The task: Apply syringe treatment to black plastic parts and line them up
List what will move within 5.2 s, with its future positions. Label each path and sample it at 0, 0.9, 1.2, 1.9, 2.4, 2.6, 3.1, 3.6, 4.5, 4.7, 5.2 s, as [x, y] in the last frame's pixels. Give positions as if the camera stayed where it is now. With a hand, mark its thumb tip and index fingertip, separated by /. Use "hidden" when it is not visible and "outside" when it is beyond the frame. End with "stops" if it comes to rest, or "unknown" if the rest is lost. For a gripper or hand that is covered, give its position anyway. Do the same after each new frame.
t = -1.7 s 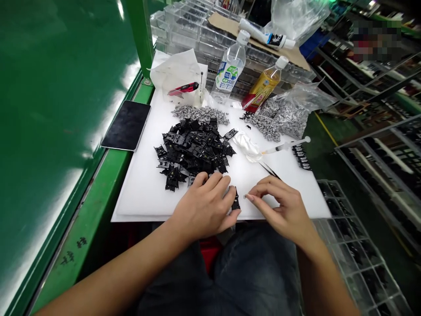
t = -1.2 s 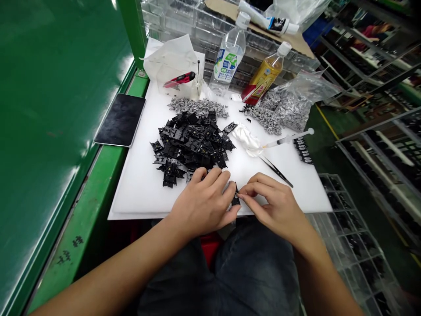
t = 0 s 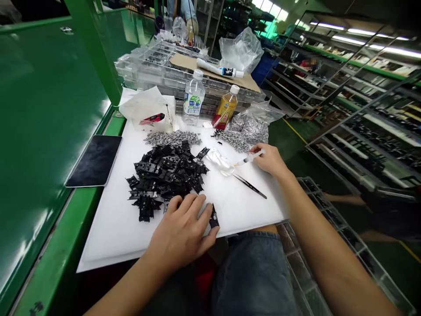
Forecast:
tiny gray plastic piece: hidden [235, 206] [235, 206] [222, 219] [215, 217] hidden hidden hidden hidden hidden hidden
left hand: [216, 225]/[211, 208] [218, 227]/[211, 209] [218, 226]/[211, 209] [219, 227]/[212, 208] [219, 228]/[211, 210] [219, 227]/[210, 210] [213, 225]/[216, 213] [210, 222]/[214, 216] [212, 222]/[213, 220] stops
right hand: [252, 154]/[251, 153] [244, 212]/[241, 211] [242, 214]/[242, 213] [227, 219]/[228, 223] [219, 216]/[218, 222] [217, 216]/[216, 222] [228, 213]/[220, 199] [228, 217]/[217, 209] [227, 218]/[216, 214] stops

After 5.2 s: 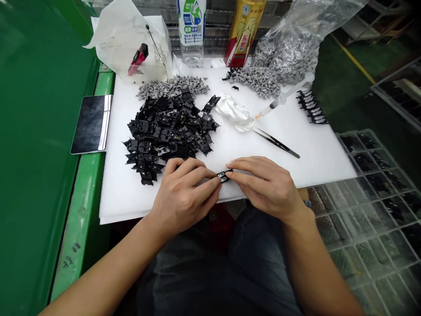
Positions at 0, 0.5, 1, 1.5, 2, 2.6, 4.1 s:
black plastic part: [224, 176] [223, 176] [224, 176] [225, 175] [225, 172] [307, 133] [318, 130]
left hand: [218, 186]/[220, 185] [217, 186]/[221, 186] [218, 186]/[221, 186] [218, 185]/[218, 185] [215, 177]/[217, 175] [210, 174]/[214, 174] [211, 187]/[208, 192]
right hand: [238, 181]/[226, 176] [239, 182]/[223, 176] [238, 183]/[222, 181] [235, 179]/[229, 167] [235, 176]/[231, 170] [322, 142]/[324, 135] [232, 190]/[227, 188]

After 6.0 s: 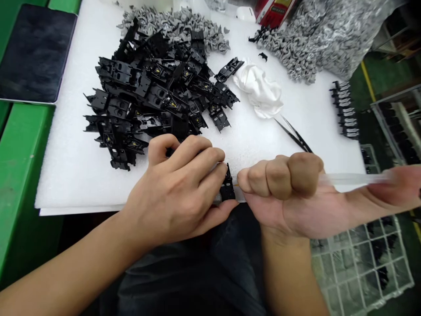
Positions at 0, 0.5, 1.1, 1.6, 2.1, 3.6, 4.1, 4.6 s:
clear plastic syringe: hidden [326, 184] [328, 185] [329, 187] hidden [326, 182] [322, 190] [323, 192]

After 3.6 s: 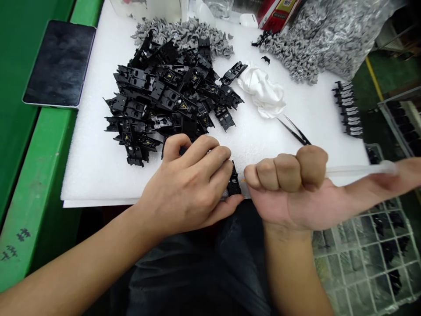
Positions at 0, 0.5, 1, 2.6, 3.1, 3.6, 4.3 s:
black plastic part: [234, 181] [233, 181] [233, 181] [234, 181] [233, 179] [227, 185] [226, 186]
clear plastic syringe: [326, 172] [322, 178] [323, 181] hidden [328, 185] [370, 59] [370, 59]
left hand: [242, 193]/[228, 172] [241, 194]/[226, 174] [242, 194]/[227, 172] [241, 194]/[227, 171] [242, 195]/[228, 170] [235, 196]/[222, 174] [233, 197]/[216, 179]
right hand: outside/[315, 186] [419, 160]/[311, 193] outside/[312, 193] unknown

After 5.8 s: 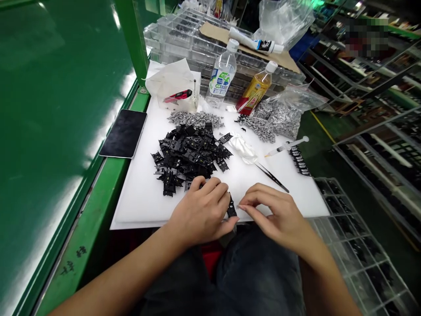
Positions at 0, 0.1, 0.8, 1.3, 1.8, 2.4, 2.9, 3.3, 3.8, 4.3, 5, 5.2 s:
tiny gray plastic piece: hidden hidden hidden hidden hidden hidden [247, 191] [245, 192] [237, 203] hidden hidden hidden
left hand: [236, 216]/[226, 201] [237, 216]/[226, 201] [237, 217]/[226, 201] [235, 213]/[227, 199] [235, 213]/[227, 199] [237, 214]/[226, 201] [237, 214]/[227, 200] [237, 214]/[226, 200] [237, 215]/[227, 200] [237, 215]/[227, 200] [226, 210]/[237, 191] [232, 209]/[230, 203]
right hand: [244, 205]/[243, 210] [241, 205]/[239, 211] [237, 206]/[238, 212] [278, 143]/[277, 142] [265, 140]/[270, 142] [264, 198]/[257, 194] [251, 192]/[248, 188] [249, 192]/[247, 193] [244, 201]/[242, 202] [238, 205]/[232, 208] [244, 201]/[238, 183] [244, 204]/[239, 193]

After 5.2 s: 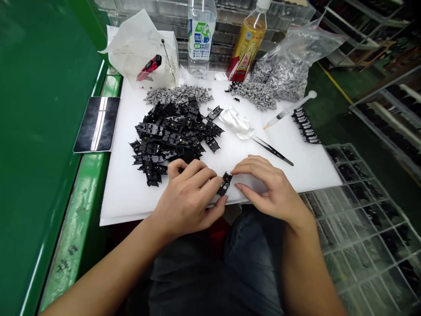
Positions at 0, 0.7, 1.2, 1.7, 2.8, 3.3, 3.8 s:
black plastic part: [224, 183] [226, 182] [229, 181] [231, 181] [300, 146] [313, 148] [345, 151]
left hand: [223, 193]/[221, 187] [220, 191]/[226, 185] [221, 192]/[227, 189] [221, 191]/[226, 187] [205, 180]/[208, 190] unknown
right hand: [239, 186]/[230, 175] [240, 189]/[225, 179] [242, 190]/[229, 184] [239, 185]/[234, 168] [319, 149]/[307, 146] unknown

